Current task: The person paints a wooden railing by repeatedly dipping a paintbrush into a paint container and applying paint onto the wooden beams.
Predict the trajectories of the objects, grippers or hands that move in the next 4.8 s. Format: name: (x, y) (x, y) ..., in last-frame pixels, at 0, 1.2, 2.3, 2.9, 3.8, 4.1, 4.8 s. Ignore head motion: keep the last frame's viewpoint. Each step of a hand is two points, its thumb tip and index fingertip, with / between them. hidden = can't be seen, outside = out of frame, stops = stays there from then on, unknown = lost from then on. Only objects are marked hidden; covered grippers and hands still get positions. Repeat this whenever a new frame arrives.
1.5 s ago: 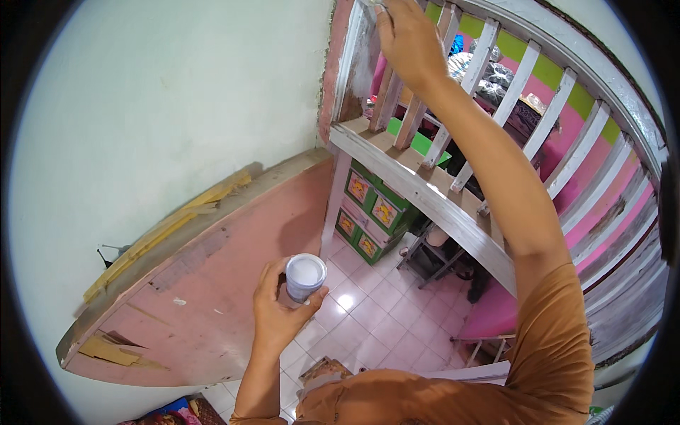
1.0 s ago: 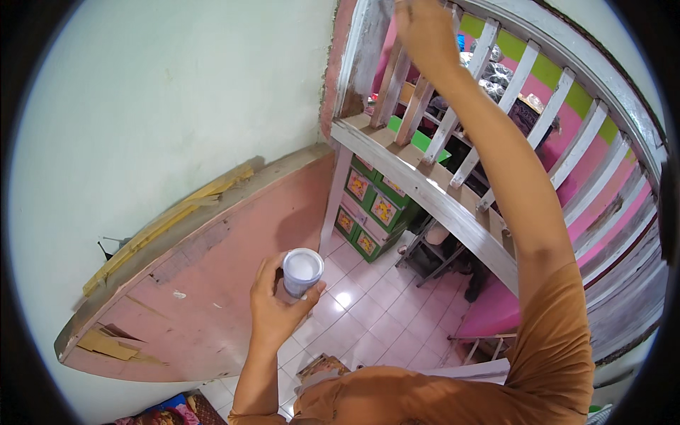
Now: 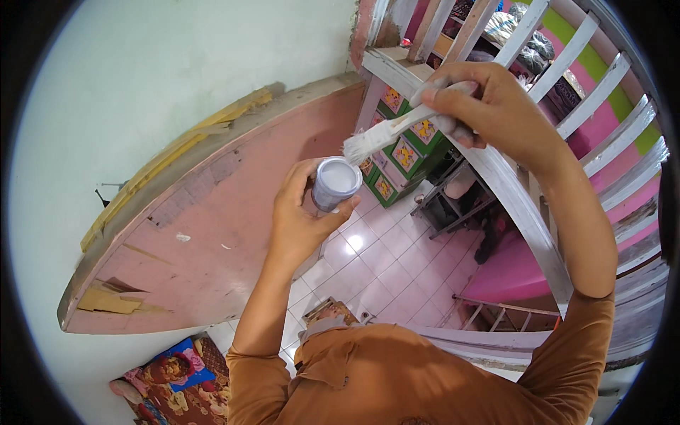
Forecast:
small paint container: (336, 183) (369, 81) (354, 51) (340, 121) (325, 189) (322, 195) (332, 190)
white paintbrush: (404, 122) (433, 54) (422, 27) (417, 37) (412, 25) outside outside
left hand: (353, 200)/(331, 167) (392, 98)/(367, 66) (384, 59)/(350, 44) (361, 142)/(334, 104) (344, 209)/(319, 171) (340, 213)/(311, 175) (350, 209)/(326, 173)
right hand: (425, 94)/(425, 105) (470, 39)/(459, 54) (437, 22)/(431, 34) (428, 29)/(420, 49) (425, 18)/(415, 40) outside outside

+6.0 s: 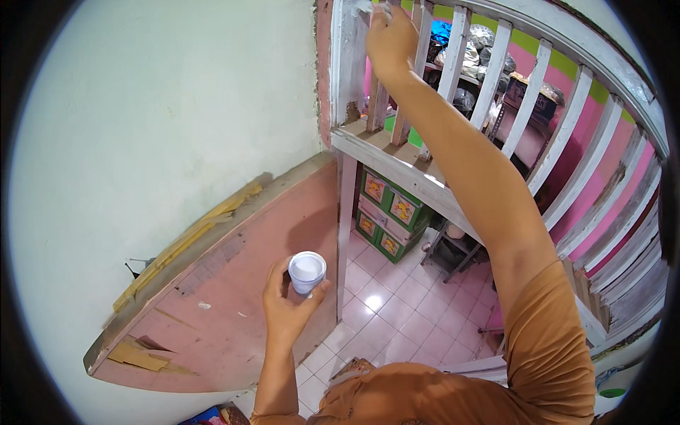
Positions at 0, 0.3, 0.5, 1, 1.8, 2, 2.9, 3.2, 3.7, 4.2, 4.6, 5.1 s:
small paint container: (306, 272) (308, 273) (315, 268) (315, 271) (309, 283) (311, 282) (314, 280) (316, 280) (321, 279) (318, 282) (307, 284) (305, 283)
white paintbrush: (376, 8) (366, 11) (395, 14) (410, 25) (404, 21) (371, 23) (352, 0) (378, 8) (389, 11) (382, 15) (367, 5) (352, 9)
left hand: (324, 284)/(299, 259) (326, 284)/(300, 260) (331, 282)/(307, 256) (333, 284)/(308, 259) (327, 294)/(305, 271) (326, 294)/(304, 272) (329, 293)/(305, 268) (332, 292)/(309, 269) (337, 292)/(315, 268) (334, 293)/(311, 271) (326, 295)/(301, 273) (321, 295)/(297, 273)
right hand: (380, 11)/(387, 8) (362, 19)/(361, 8) (384, 27)/(383, 18) (403, 27)/(403, 23) (394, 33)/(400, 18) (379, 37)/(381, 28) (353, 24)/(354, 8) (376, 30)/(380, 12) (393, 36)/(393, 16) (379, 43)/(382, 23) (367, 31)/(368, 16) (350, 30)/(352, 17)

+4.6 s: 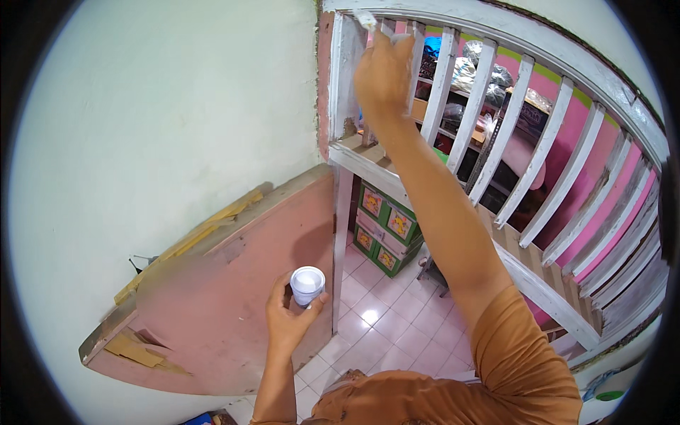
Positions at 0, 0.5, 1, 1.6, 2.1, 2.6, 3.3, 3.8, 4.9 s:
small paint container: (307, 286) (305, 285) (305, 284) (313, 282) (320, 286) (343, 271) (384, 250) (386, 237) (395, 116)
white paintbrush: (371, 24) (357, 28) (353, 30) (419, 41) (380, 32) (416, 92) (424, 221) (426, 211) (443, 97)
left hand: (324, 297)/(302, 275) (320, 297)/(298, 276) (320, 296)/(298, 274) (328, 293)/(307, 272) (335, 297)/(316, 276) (358, 284)/(338, 257) (396, 265)/(382, 234) (401, 250)/(385, 221) (416, 124)/(390, 110)
right hand: (370, 50)/(372, 35) (355, 47)/(357, 35) (358, 41)/(364, 34) (416, 60)/(415, 55) (386, 34)/(393, 30) (449, 63)/(458, 89) (439, 205)/(441, 210) (444, 192)/(446, 201) (465, 88)/(464, 103)

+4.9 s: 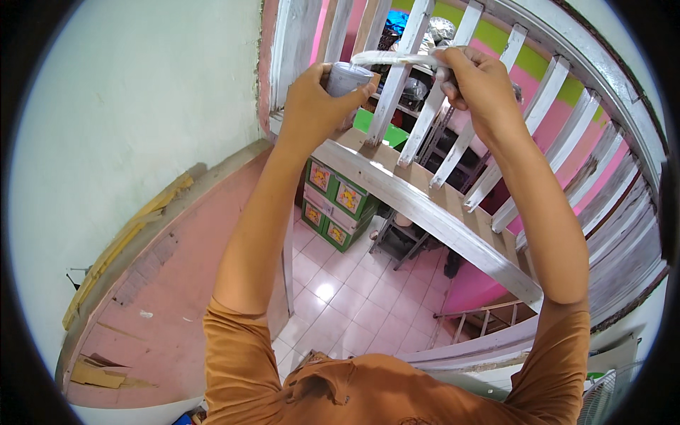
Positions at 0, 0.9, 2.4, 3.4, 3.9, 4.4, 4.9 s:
small paint container: (346, 81) (328, 94) (297, 201) (298, 234) (299, 248) stops
white paintbrush: (409, 60) (393, 30) outside (371, 71) (349, 121) stops
left hand: (372, 90)/(341, 74) (352, 101)/(322, 88) (316, 217)/(292, 183) (314, 249)/(291, 217) (317, 262)/(291, 230) stops
right hand: (437, 51)/(434, 69) (406, 40)/(419, 35) (395, 12)/(409, 9) (381, 92)/(387, 81) (362, 136)/(365, 124) (363, 146)/(364, 134) (368, 146)/(369, 137)

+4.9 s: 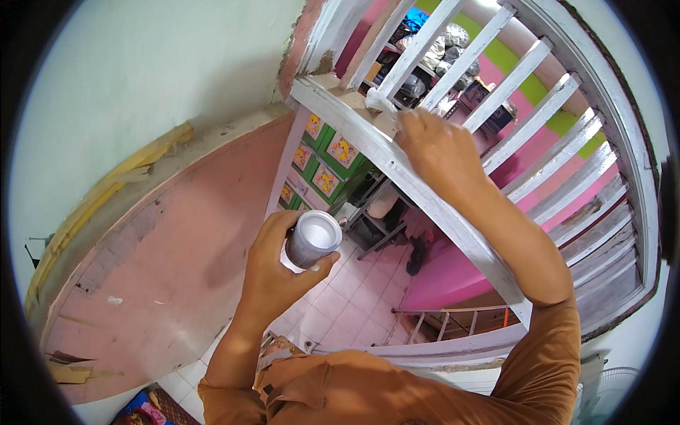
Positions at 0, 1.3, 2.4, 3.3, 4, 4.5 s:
small paint container: (313, 238) (307, 198) (329, 88) (352, 34) (328, 111) (315, 208)
white paintbrush: (388, 107) (391, 146) (406, 69) (424, 16) (406, 10) (417, 1)
left hand: (330, 258)/(309, 218) (324, 219)/(303, 177) (355, 102)/(320, 75) (376, 47)/(346, 35) (354, 130)/(322, 89) (342, 227)/(309, 187)
right hand: (407, 136)/(411, 128) (433, 120)/(428, 129) (438, 56)/(432, 73) (440, 17)/(442, 22) (416, 22)/(427, 19) (426, 16)/(436, 16)

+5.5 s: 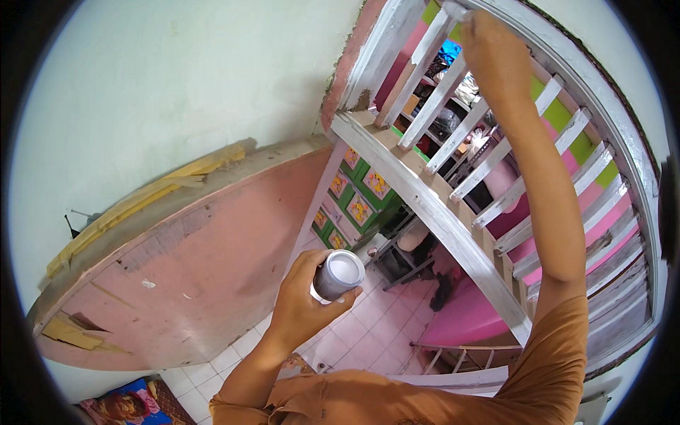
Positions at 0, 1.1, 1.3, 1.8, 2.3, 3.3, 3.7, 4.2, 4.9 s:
small paint container: (339, 274) (328, 294) (326, 295) (327, 296) (329, 298) (325, 303) (316, 277) (325, 246) (319, 212)
white paintbrush: (460, 14) (406, 98) (399, 109) (397, 118) (390, 118) (394, 79) (395, 154) (376, 216) (381, 177)
left hand: (356, 293)/(337, 257) (346, 311)/(326, 276) (345, 312)/(325, 277) (345, 313)/(327, 279) (345, 315)/(325, 280) (343, 319)/(321, 286) (330, 293)/(311, 264) (340, 260)/(323, 225) (340, 228)/(317, 196)
right hand: (466, 22)/(474, 23) (418, 119)/(422, 112) (407, 121)/(414, 116) (407, 129)/(414, 124) (402, 133)/(408, 130) (413, 79)/(418, 74) (422, 137)/(418, 139) (392, 202)/(392, 201) (402, 158)/(402, 157)

